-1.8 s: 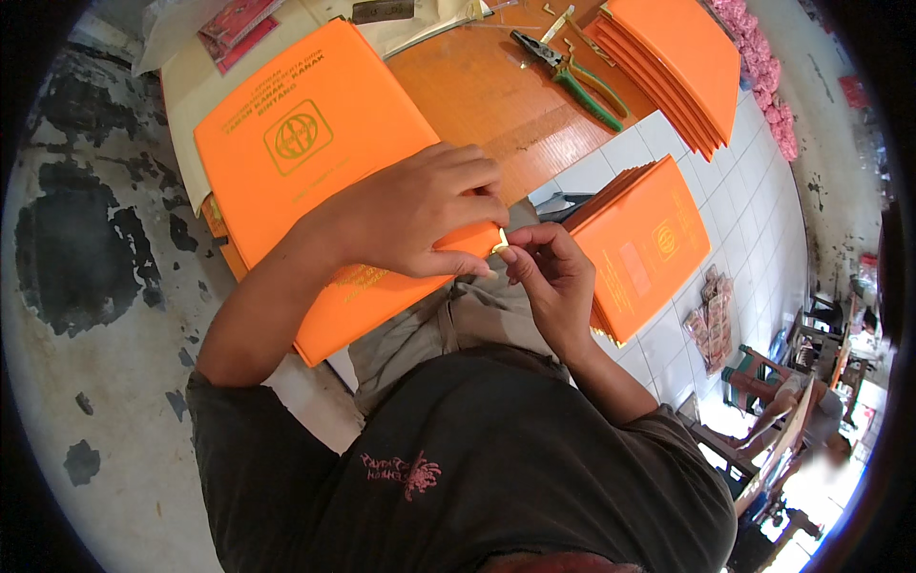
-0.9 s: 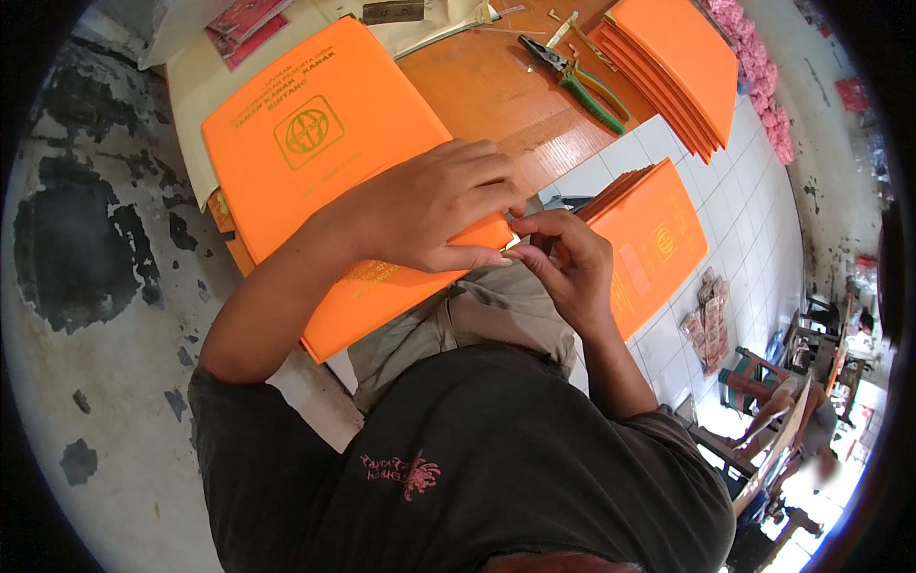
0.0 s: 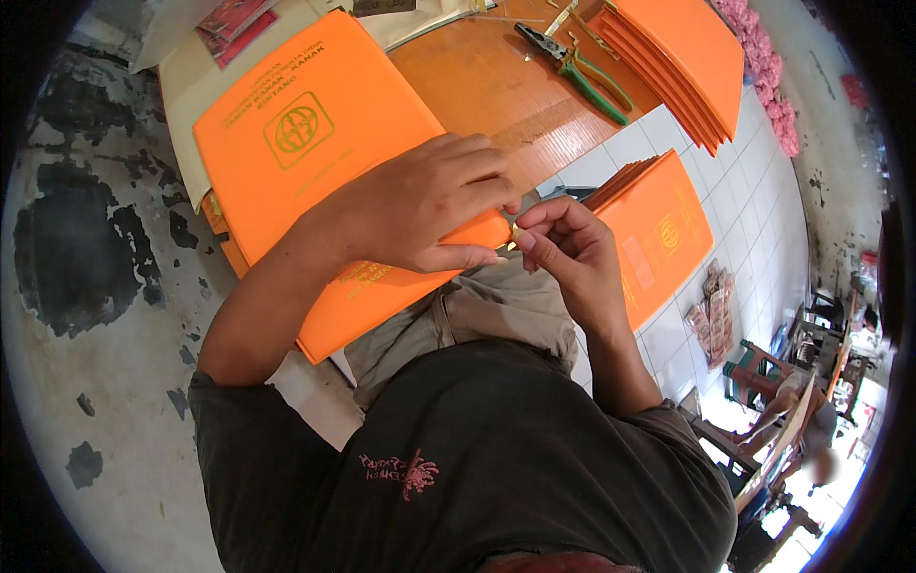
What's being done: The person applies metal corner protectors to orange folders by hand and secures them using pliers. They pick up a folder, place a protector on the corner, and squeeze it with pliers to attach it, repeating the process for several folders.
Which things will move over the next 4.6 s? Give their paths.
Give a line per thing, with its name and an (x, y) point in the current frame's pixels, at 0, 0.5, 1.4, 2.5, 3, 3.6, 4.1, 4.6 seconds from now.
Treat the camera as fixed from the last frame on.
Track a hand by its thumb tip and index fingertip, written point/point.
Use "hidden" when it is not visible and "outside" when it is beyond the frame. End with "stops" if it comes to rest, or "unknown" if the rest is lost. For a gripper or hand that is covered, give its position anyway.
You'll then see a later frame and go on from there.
right hand: (524, 237)/(521, 220) (520, 233)/(517, 222) (529, 233)/(524, 225) (526, 235)/(518, 221) (518, 236)/(520, 224) (522, 280)/(524, 236) (487, 323)/(520, 232) (597, 120)/(615, 86)

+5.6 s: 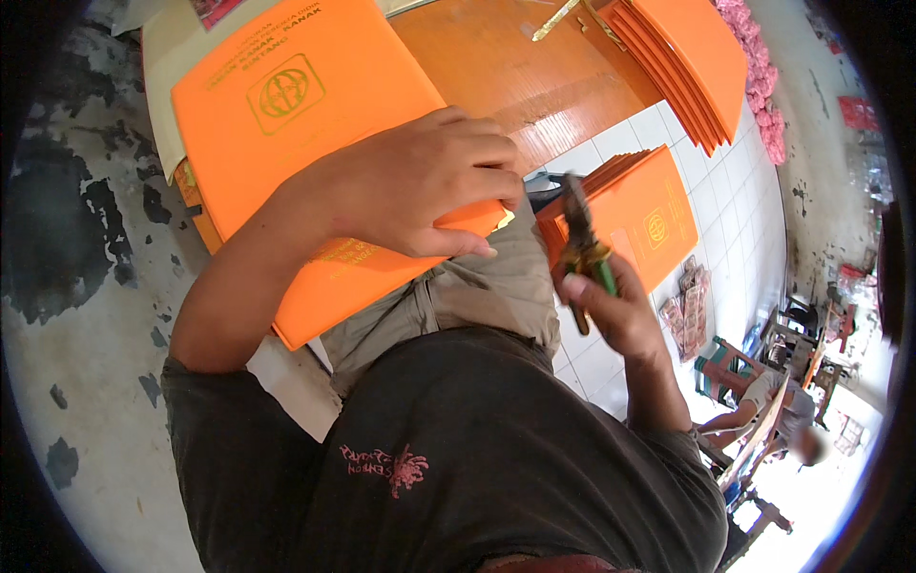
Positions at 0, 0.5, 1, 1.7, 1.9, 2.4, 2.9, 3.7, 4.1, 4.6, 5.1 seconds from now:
green-handled pliers: (585, 252) (543, 288) stops
right hand: (568, 279)/(559, 267) (530, 311)/(528, 294) (527, 305)/(531, 285) (521, 310)/(532, 276) (520, 311)/(532, 276) (523, 315)/(532, 291) (522, 318)/(524, 289) (524, 318)/(527, 287) (524, 316)/(529, 293) (519, 314)/(528, 301) (525, 311)/(534, 302)

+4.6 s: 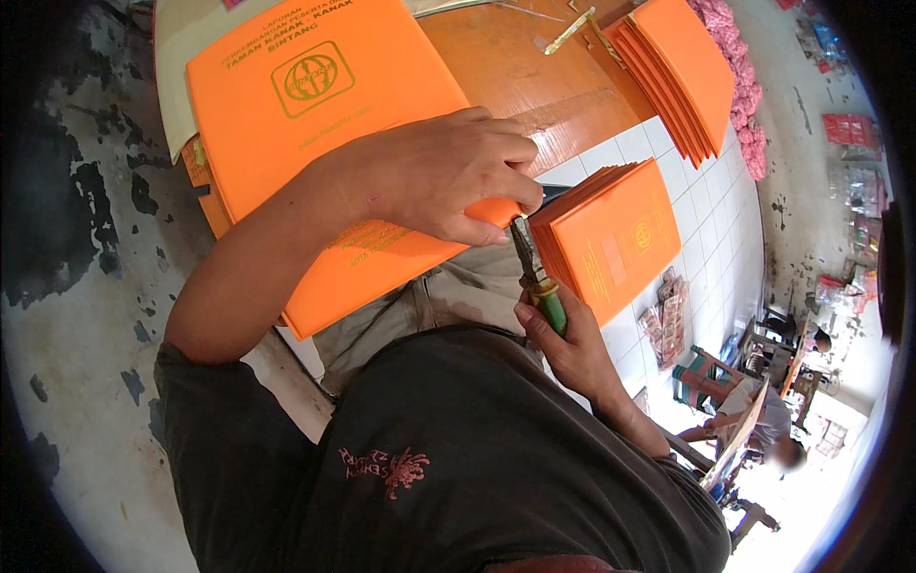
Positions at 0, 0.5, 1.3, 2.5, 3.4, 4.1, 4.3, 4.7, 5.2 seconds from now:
green-handled pliers: (540, 286) (544, 285) (546, 284) (579, 220) (579, 214) (579, 204) stops
left hand: (490, 235)/(520, 206) (491, 236)/(519, 206) (492, 240)/(516, 203) (504, 208)/(497, 192) (507, 204)/(500, 189) (510, 203)/(504, 187) stops
right hand: (520, 310)/(526, 300) (525, 307)/(532, 300) (532, 307)/(530, 300) (589, 233)/(565, 207) (599, 223)/(564, 195) (597, 215)/(564, 189) (592, 211)/(571, 190) (589, 219)/(586, 197) (593, 217)/(595, 201)

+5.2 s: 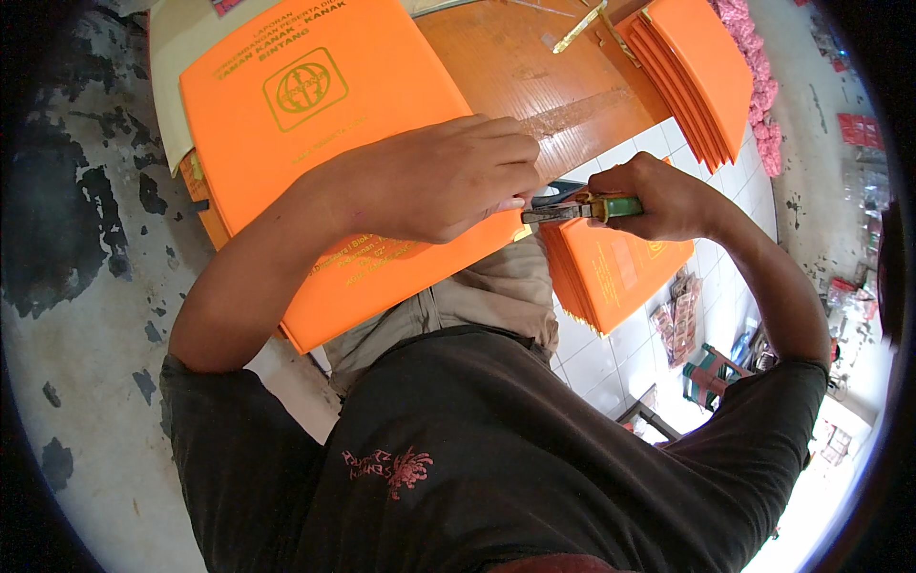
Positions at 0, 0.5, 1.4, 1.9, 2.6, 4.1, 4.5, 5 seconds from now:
green-handled pliers: (591, 209) (593, 211) (596, 228) (594, 230) (595, 232) (593, 273) (563, 287) (556, 287)
left hand: (518, 213)/(512, 192) (518, 212)/(512, 193) (517, 220)/(518, 206) (514, 219)/(516, 206) (515, 218)/(518, 207) (518, 223)/(520, 212) (513, 214)/(517, 205) (517, 212)/(520, 203)
right hand: (603, 224)/(606, 207) (603, 223)/(600, 203) (613, 247)/(591, 222) (608, 248)/(589, 222) (603, 251)/(590, 232) (588, 299)/(584, 288) (551, 311)/(540, 289) (542, 308)/(540, 294)

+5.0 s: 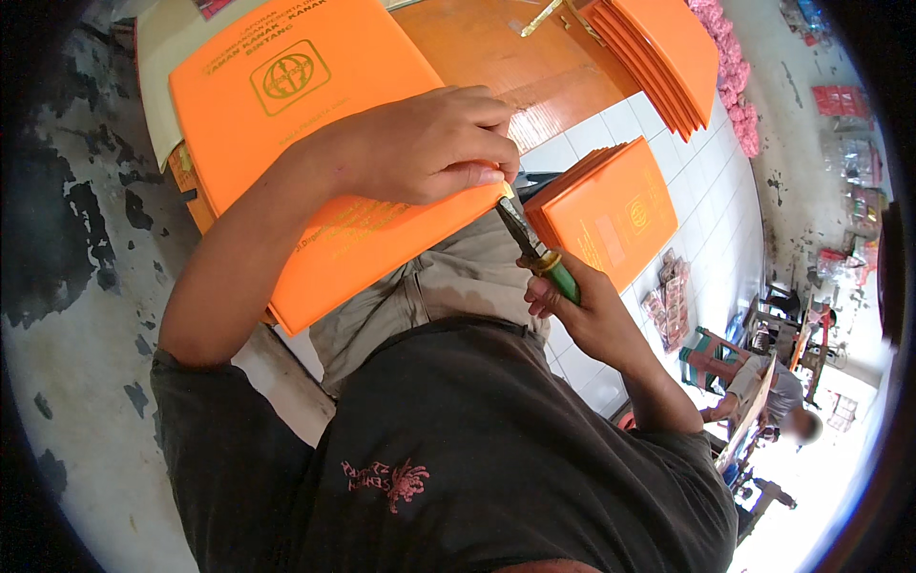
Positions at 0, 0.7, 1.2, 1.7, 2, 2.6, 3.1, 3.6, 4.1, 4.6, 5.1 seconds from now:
gold metal corner protector: (507, 192) (506, 192) (505, 192) (493, 198) (488, 194) (483, 188) (483, 185) (489, 185) (485, 191) (474, 190) (468, 231)
green-handled pliers: (544, 261) (547, 261) (545, 262) (540, 285) (523, 294) (517, 303) (510, 311) (517, 313) (522, 306) (531, 294) (572, 276)
left hand: (497, 181)/(499, 174) (499, 181)/(500, 173) (498, 180)/(498, 172) (484, 191)/(488, 174) (473, 213)/(486, 175) (473, 197)/(477, 177) (480, 192)/(477, 177) (490, 201)/(481, 182) (489, 209)/(483, 181) (480, 208)/(475, 182) (466, 249)/(472, 222)
right hand: (531, 281)/(528, 270) (533, 280)/(539, 275) (533, 285)/(536, 279) (538, 311)/(536, 294) (523, 322)/(523, 302) (518, 330)/(517, 311) (512, 335)/(511, 314) (517, 338)/(515, 314) (520, 328)/(517, 306) (531, 318)/(526, 296) (564, 298)/(558, 288)

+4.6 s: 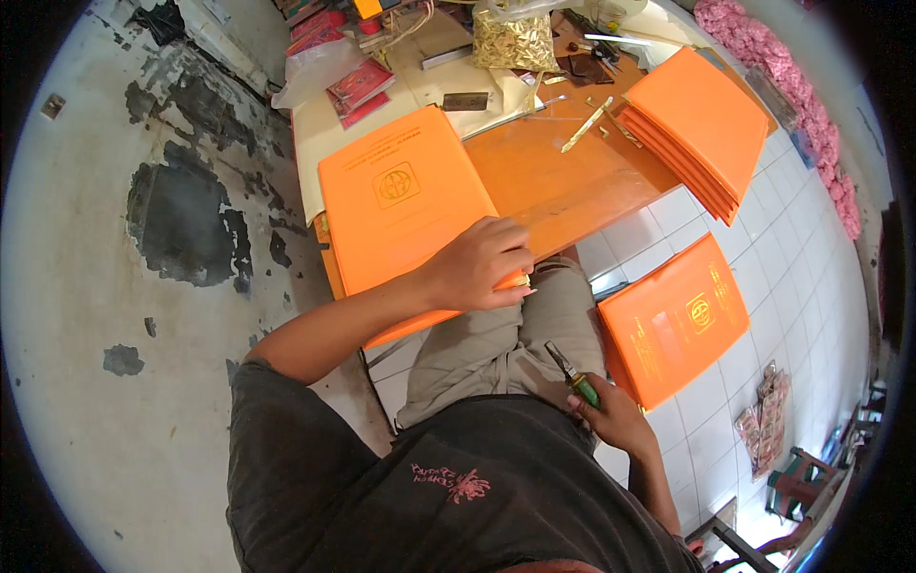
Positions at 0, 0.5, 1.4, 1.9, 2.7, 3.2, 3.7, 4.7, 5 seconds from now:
orange folder with gold print: (411, 225) (407, 231) (401, 256) (403, 255) (402, 255) (402, 250) stops
gold metal corner protector: (522, 279) (512, 309) (494, 342) (495, 344) (499, 345) (502, 346) (507, 332) stops
green-handled pliers: (578, 380) (608, 363) (604, 303) (597, 301) (583, 311) (601, 292) (590, 263) (543, 156) (546, 157)
left hand: (527, 294)/(522, 273) (510, 325)/(514, 302) (466, 352)/(499, 322) (476, 351)/(496, 327) (490, 355)/(498, 338) (492, 354)/(499, 336) (501, 340)/(504, 323) (501, 341)/(515, 301) (503, 339)/(514, 304)
right hand: (571, 399)/(577, 383) (596, 380)/(597, 373) (590, 319)/(585, 309) (584, 316)/(578, 311) (568, 328)/(566, 327) (583, 310)/(581, 299) (573, 279)/(576, 275) (534, 176)/(559, 152) (536, 176)/(561, 150)

